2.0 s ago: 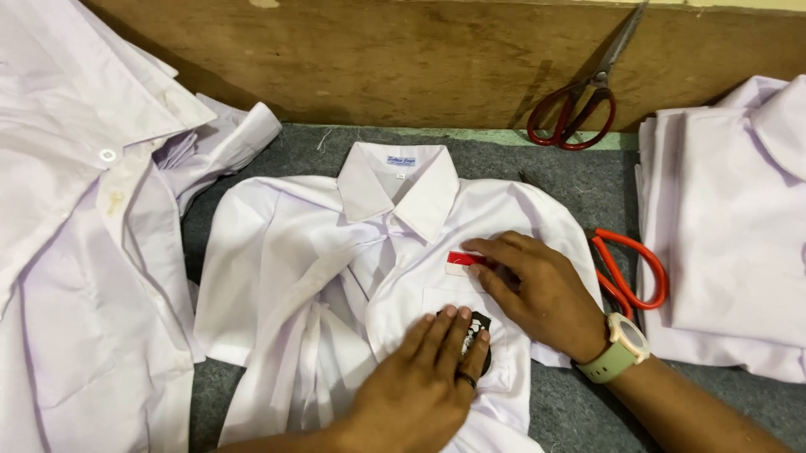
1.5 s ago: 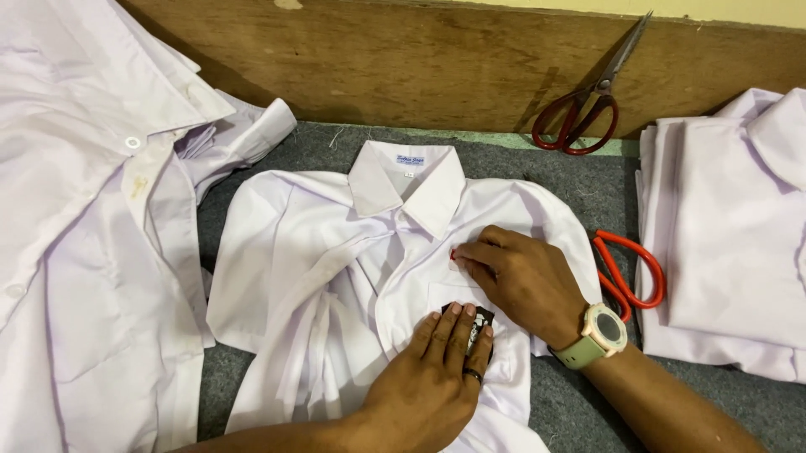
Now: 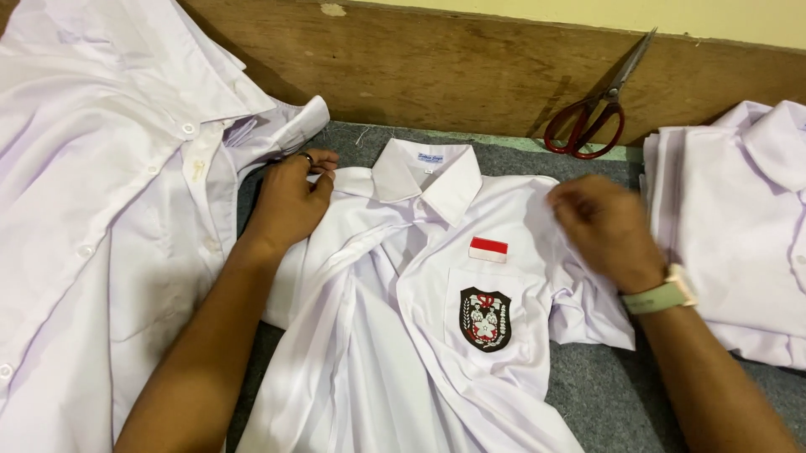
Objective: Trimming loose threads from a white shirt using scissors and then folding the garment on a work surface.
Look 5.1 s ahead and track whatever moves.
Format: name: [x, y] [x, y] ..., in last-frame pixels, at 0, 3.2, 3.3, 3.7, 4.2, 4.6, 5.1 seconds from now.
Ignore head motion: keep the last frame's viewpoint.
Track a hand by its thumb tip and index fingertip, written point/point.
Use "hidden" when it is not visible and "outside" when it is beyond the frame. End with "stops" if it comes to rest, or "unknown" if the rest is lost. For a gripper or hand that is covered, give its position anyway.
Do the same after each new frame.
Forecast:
white shirt with badge and flag patch: [409, 308] [437, 344] [437, 344] [436, 342] [448, 320] [450, 321] [440, 326]
left hand: [325, 175]/[336, 161] outside/[190, 445] outside/[220, 416] [273, 299]/[266, 313] [181, 157]/[157, 136] [286, 369]/[244, 321] [273, 451]/[249, 392]

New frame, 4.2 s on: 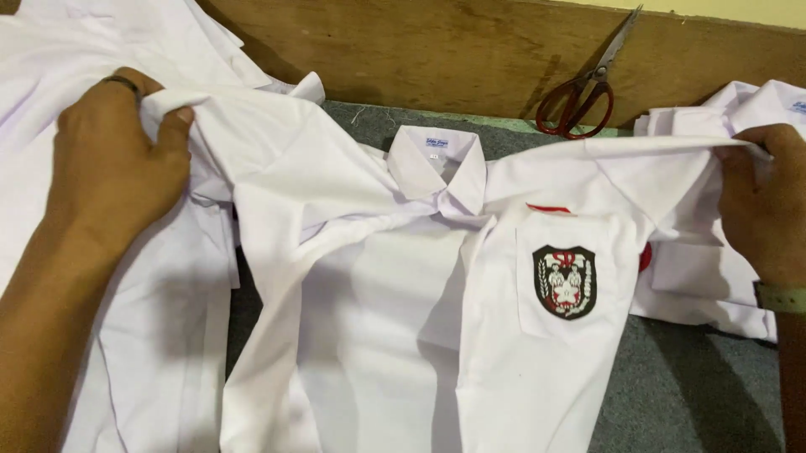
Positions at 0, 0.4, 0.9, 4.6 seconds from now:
left hand: [180, 120]/[159, 100] [277, 322]/[238, 280] [264, 401]/[243, 351] [446, 425]/[445, 413]
right hand: [725, 146]/[729, 152] [624, 198]/[639, 166] [431, 200]/[437, 183] [452, 128]/[458, 133]

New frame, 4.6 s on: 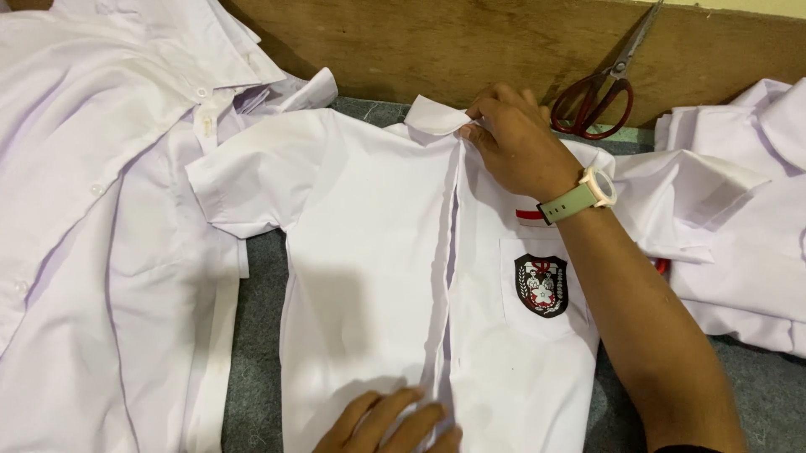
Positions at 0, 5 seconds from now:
right hand: [466, 128]/[472, 133] [452, 150]/[459, 149]

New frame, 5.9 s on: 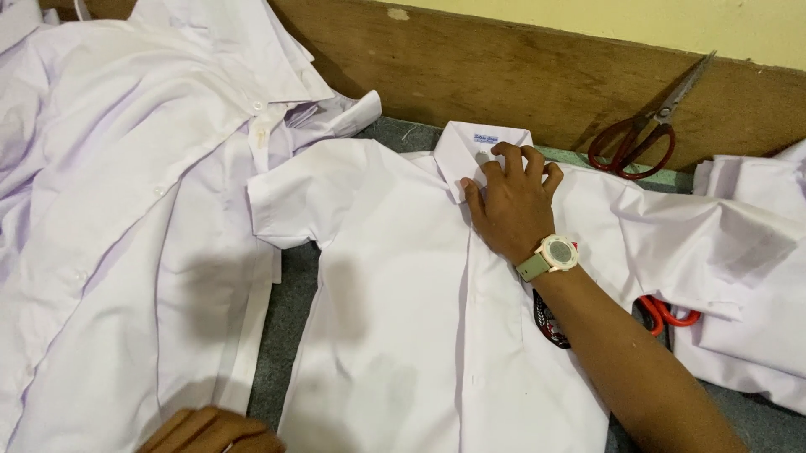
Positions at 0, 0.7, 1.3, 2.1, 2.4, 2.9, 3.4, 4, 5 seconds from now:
white shirt with badge and flag patch: [460, 308] [465, 299] [460, 288] stops
left hand: [262, 418]/[288, 430] [435, 152]/[432, 148] [415, 136]/[414, 139] [466, 182]/[479, 158] [464, 184]/[472, 150] stops
right hand: [468, 180]/[483, 166] [482, 167]/[491, 172] [476, 173]/[483, 173] [495, 184]/[495, 156] [485, 190]/[486, 166] stops

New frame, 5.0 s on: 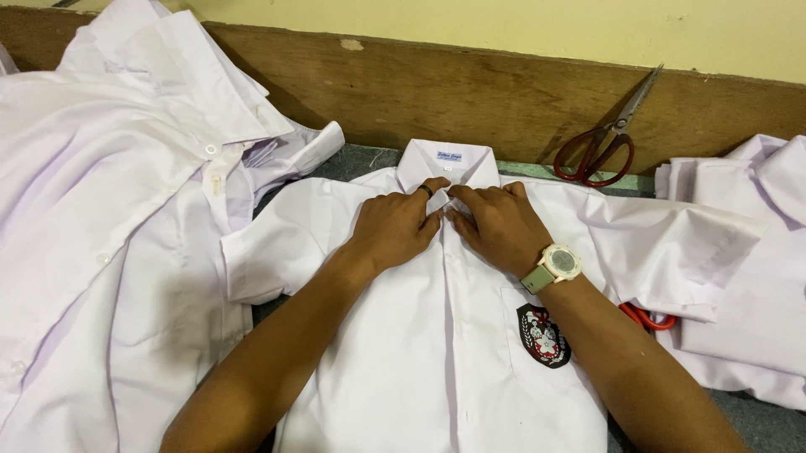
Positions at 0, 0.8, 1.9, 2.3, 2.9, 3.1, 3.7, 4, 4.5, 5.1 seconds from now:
dark red-handled scissors: [609, 132] [609, 132] [623, 107] [618, 125] [614, 132] stops
bright orange-red-handled scissors: [639, 313] [639, 313] [639, 313] [639, 313] [639, 313] [639, 313] [632, 321] [631, 324] [629, 331] [656, 409]
left hand: [431, 212]/[438, 181] [431, 213]/[442, 182] [436, 213]/[445, 183] [436, 212]/[445, 184] [435, 213]/[444, 184] [435, 213]/[445, 184] [434, 214]/[444, 185] [436, 240]/[448, 187] [449, 258]/[446, 255] [448, 261]/[468, 225]
right hand: [456, 215]/[453, 195] [468, 201]/[467, 176] [619, 95]/[629, 118] [608, 119]/[623, 149] [609, 129]/[630, 146] [635, 126]/[662, 115] [636, 340]/[650, 301] [620, 359]/[635, 314] [617, 355]/[635, 314] outside

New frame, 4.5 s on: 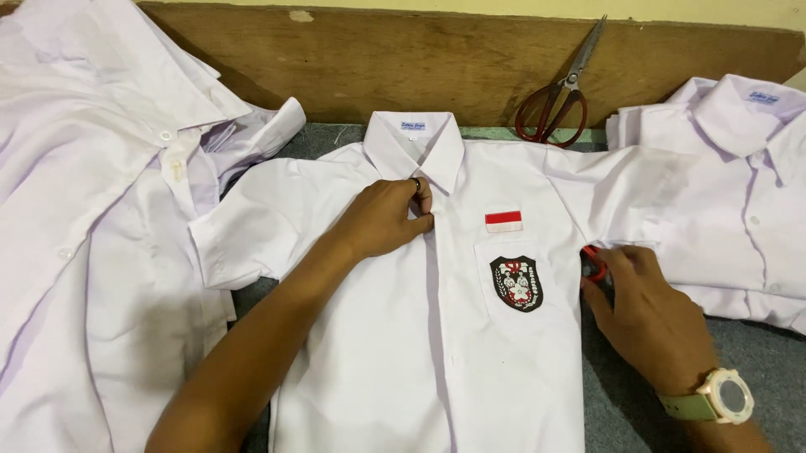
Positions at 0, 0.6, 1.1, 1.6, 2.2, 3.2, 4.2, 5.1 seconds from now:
bright orange-red-handled scissors: [593, 264] [625, 339] [634, 411] [634, 411] hidden hidden hidden hidden
left hand: [425, 221]/[421, 218] [424, 224]/[439, 188] [431, 235]/[439, 192] [435, 244]/[430, 227] [439, 250]/[441, 218] [438, 249]/[444, 217] [443, 245]/[445, 215] [443, 244]/[444, 215]
right hand: [586, 292]/[599, 253] [640, 408]/[643, 389] [520, 325]/[534, 308] [436, 229]/[460, 245] [455, 242]/[467, 254] [448, 235]/[463, 245] [453, 241]/[472, 247] [454, 241]/[473, 248]

